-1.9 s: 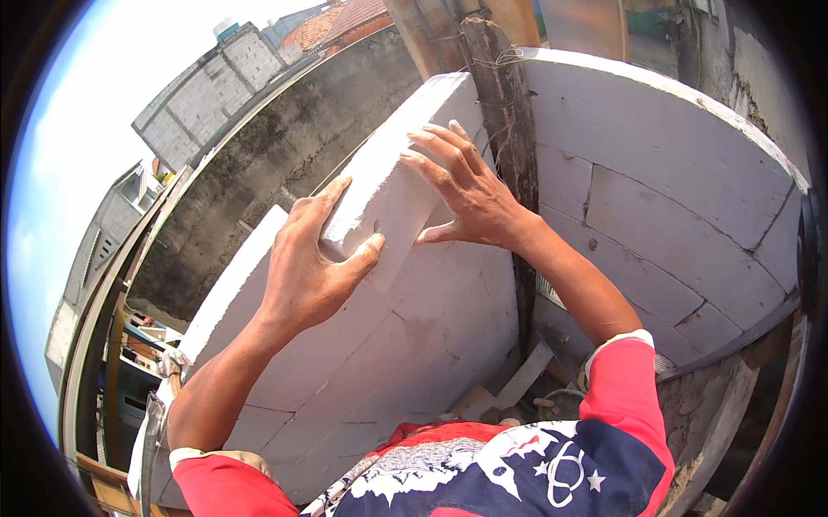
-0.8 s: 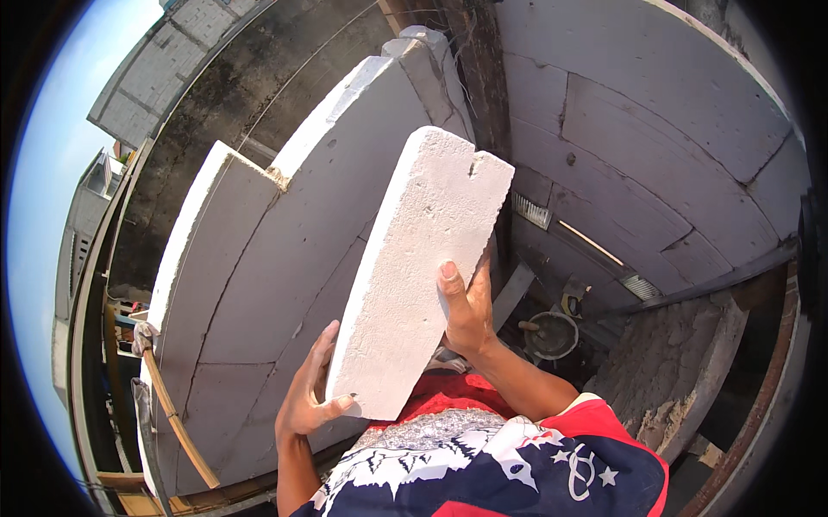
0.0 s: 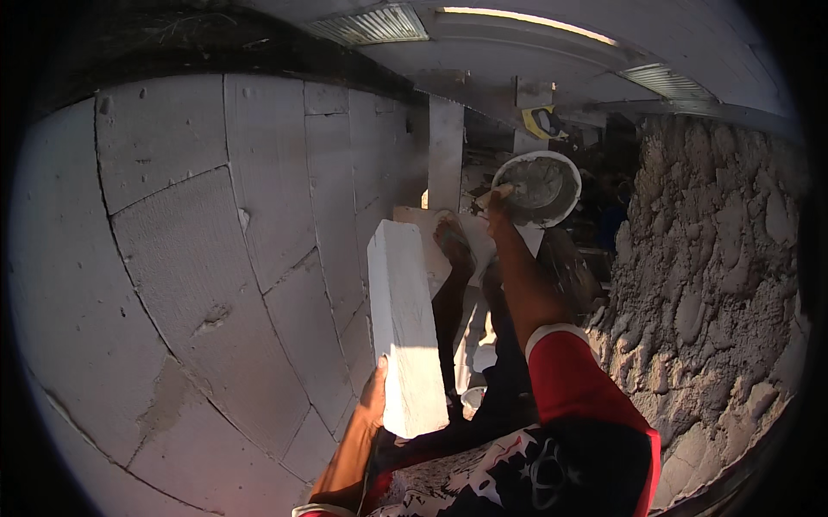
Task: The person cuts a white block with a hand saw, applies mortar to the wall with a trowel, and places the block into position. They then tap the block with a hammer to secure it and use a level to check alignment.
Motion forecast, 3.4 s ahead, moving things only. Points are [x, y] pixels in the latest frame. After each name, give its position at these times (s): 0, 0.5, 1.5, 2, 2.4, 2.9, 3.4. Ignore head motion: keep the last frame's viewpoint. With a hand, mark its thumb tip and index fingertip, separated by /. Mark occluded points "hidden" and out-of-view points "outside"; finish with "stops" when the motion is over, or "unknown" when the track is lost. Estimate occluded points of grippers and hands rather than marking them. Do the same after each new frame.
white concrete block: [406, 326] [401, 295] [380, 356] [362, 374] [350, 368] [350, 368] [345, 383]
mortar-covered trowel: [507, 191] [532, 214] [415, 292] hidden hidden hidden hidden
left hand: [377, 357]/[408, 354] [373, 317]/[406, 319] [366, 368]/[390, 363] [349, 388]/[390, 381] [343, 384]/[387, 375] [335, 383]/[381, 374] [332, 392]/[377, 383]
right hand: [493, 191]/[490, 196] [521, 237]/[535, 229] [500, 408]/[488, 336] unknown

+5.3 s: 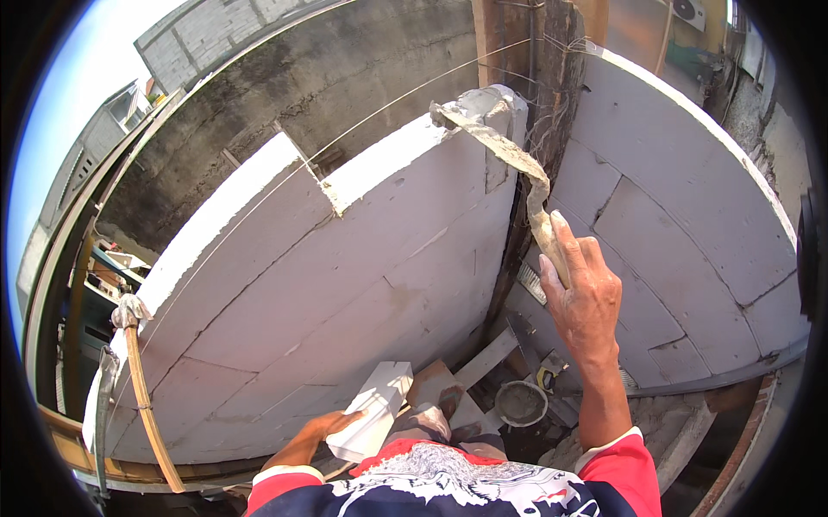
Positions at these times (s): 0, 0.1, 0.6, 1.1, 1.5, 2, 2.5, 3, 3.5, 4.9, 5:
white concrete block: [371, 410] [374, 408] [378, 418] [377, 416] [373, 419] [378, 417] [367, 419] [349, 416] [361, 417] [361, 423] [361, 427]
mortar-covered trowel: [515, 162] [494, 153] [433, 176] [528, 171] [504, 145] [439, 178] [515, 386] [504, 412] [513, 418] [395, 226] [409, 266]
left hand: [366, 414]/[360, 428] [369, 410]/[370, 424] [371, 422]/[370, 432] [374, 416]/[374, 431] [370, 421]/[366, 433] [375, 417]/[372, 432] [358, 427]/[342, 434] [349, 422]/[324, 415] [358, 425]/[341, 418] [362, 431]/[358, 425] [363, 435]/[357, 428]
right hand: [542, 269]/[553, 226] [539, 246]/[538, 203] [500, 268]/[491, 222] [528, 268]/[549, 229] [536, 245]/[537, 194] [499, 271]/[480, 225] [501, 430]/[516, 413] [497, 419]/[501, 424] [521, 436]/[516, 436] [455, 309]/[430, 273] [481, 342]/[452, 308]

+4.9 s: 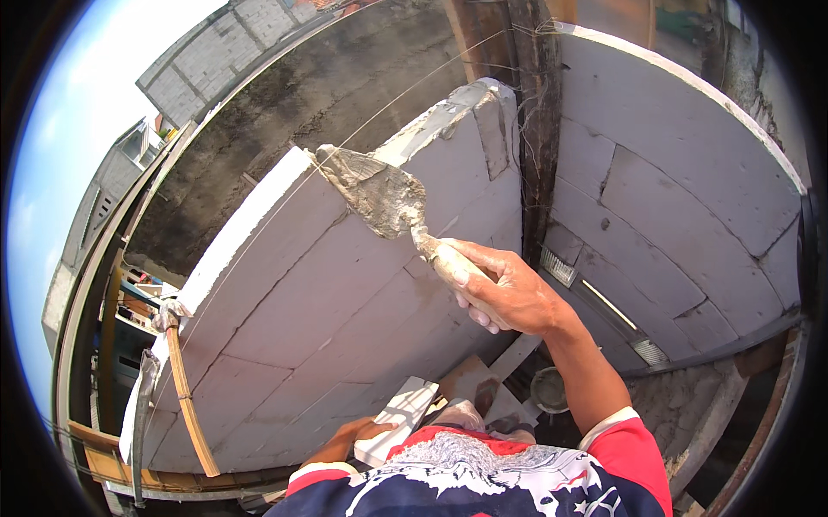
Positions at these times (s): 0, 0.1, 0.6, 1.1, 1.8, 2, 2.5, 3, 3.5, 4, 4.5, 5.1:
white concrete block: [397, 419] [397, 424] [414, 413] [465, 379] [462, 253] [440, 227] [393, 150] [396, 110] [395, 109] [400, 108] [400, 113] [414, 115]
mortar-covered trowel: [399, 213] [417, 249] [550, 402] [550, 392] hidden hidden hidden hidden hidden hidden hidden hidden
left hand: [398, 426]/[394, 422] [399, 430]/[394, 425] [409, 424]/[398, 406] [444, 413]/[431, 370] [364, 147]/[355, 124] [341, 95]/[337, 98] [352, 69]/[337, 89] [371, 113]/[325, 87] [358, 99]/[323, 84] [371, 97]/[336, 79] [370, 102]/[339, 79] [388, 104]/[352, 83]
right hand: [462, 280]/[438, 254] [491, 311]/[463, 286] [543, 411]/[536, 414] [534, 382]/[538, 377] [510, 272]/[474, 258] [494, 224]/[449, 217] [462, 137]/[411, 128] [461, 111]/[401, 96] [448, 102]/[392, 91] [446, 98]/[409, 101] [502, 73]/[510, 65] [508, 69]/[521, 64]

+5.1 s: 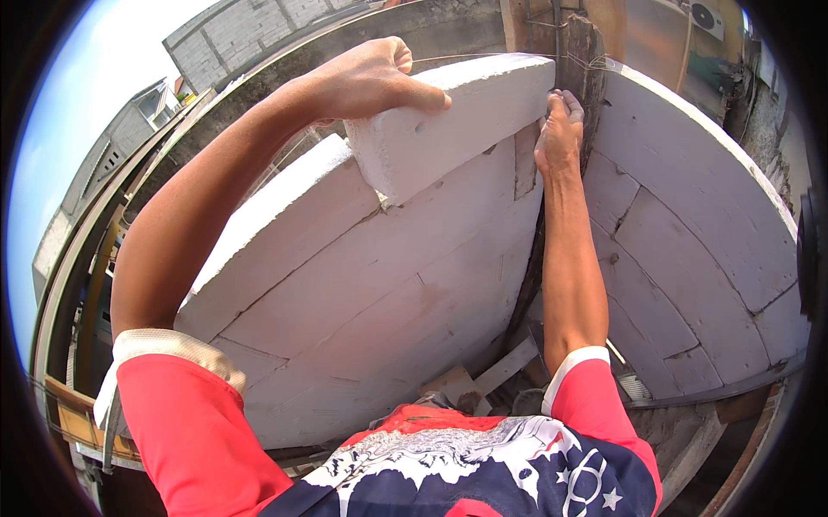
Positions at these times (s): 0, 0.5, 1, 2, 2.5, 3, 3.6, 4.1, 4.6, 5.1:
claw hammer with wooden handle: [174, 350] [174, 350] [174, 350] [174, 350] [152, 369] [129, 327] [513, 170] [523, 168] [532, 177] [500, 198]
left hand: [441, 109]/[402, 80] [446, 125]/[404, 112] [442, 132]/[408, 107] [402, 142]/[381, 91] [154, 396]/[135, 378] [169, 376]/[132, 345] [387, 129]/[376, 75] [392, 151]/[394, 101] [395, 156]/[394, 101] [391, 166]/[389, 103]
right hand: [551, 94]/[562, 90] [551, 96]/[556, 91] [548, 94]/[553, 89] [530, 100]/[546, 88] [521, 137]/[539, 110] [269, 386]/[259, 335] [517, 164]/[505, 152] [527, 158]/[515, 148] [534, 170]/[519, 162] [491, 204]/[478, 196]

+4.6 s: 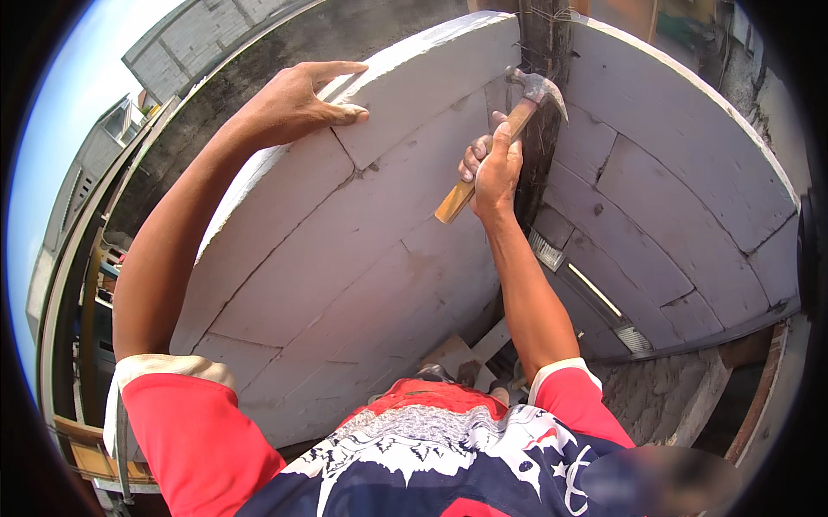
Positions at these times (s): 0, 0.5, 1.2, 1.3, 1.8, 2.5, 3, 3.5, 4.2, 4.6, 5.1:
claw hammer with wooden handle: [507, 132] [478, 155] [500, 15] outside outside outside [452, 5] [418, 15] [443, 20] [531, 122] [590, 229]
left hand: [365, 120]/[359, 69] [362, 130]/[355, 71] [360, 123]/[344, 75] [354, 128]/[339, 80] [400, 95]/[394, 47] [426, 77]/[427, 39] [342, 133]/[335, 84] [355, 120]/[344, 78] [353, 119]/[343, 80] [266, 202]/[253, 159] [204, 183]/[195, 175]
right hand: [508, 122]/[492, 117] [468, 158]/[454, 154] outside [529, 11]/outside [536, 11]/outside [515, 9]/outside outside [510, 2]/[505, 4] [534, 3]/outside [605, 39]/[605, 15] [597, 255]/[604, 236]

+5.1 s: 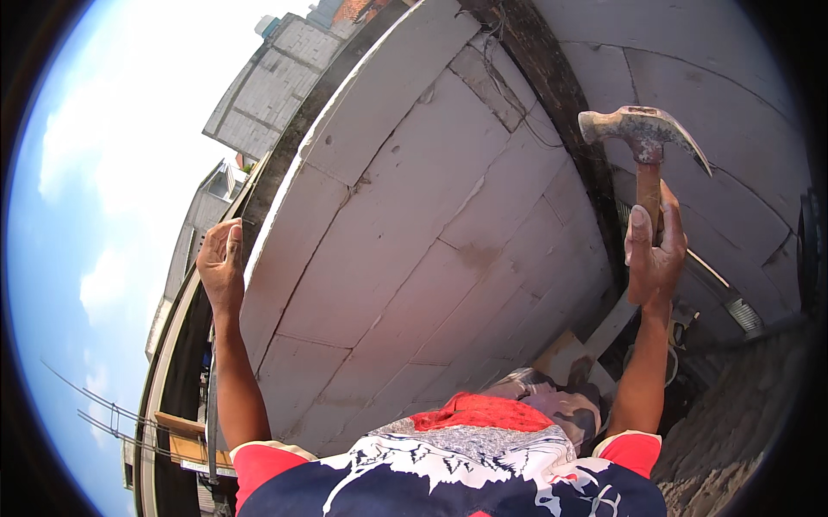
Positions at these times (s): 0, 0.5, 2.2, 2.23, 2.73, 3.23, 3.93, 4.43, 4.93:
claw hammer with wooden handle: [648, 181] [632, 323] [592, 311] [592, 312] [574, 304] [558, 317] [558, 332] [566, 319] outside
left hand: [240, 227]/[238, 223] [318, 165]/[304, 137] [510, 319]/[517, 311] [509, 318]/[516, 310] [389, 274]/[369, 260] [295, 257]/[277, 240] [268, 195]/[271, 178] [346, 90]/[351, 80] [339, 86]/[342, 78]
right hand: [635, 209]/[645, 182] [623, 326]/[633, 314] [582, 326]/[595, 327] [580, 326]/[593, 327] [561, 320]/[574, 324] [547, 333]/[559, 337] [546, 344]/[560, 349] [551, 330]/[566, 336] outside

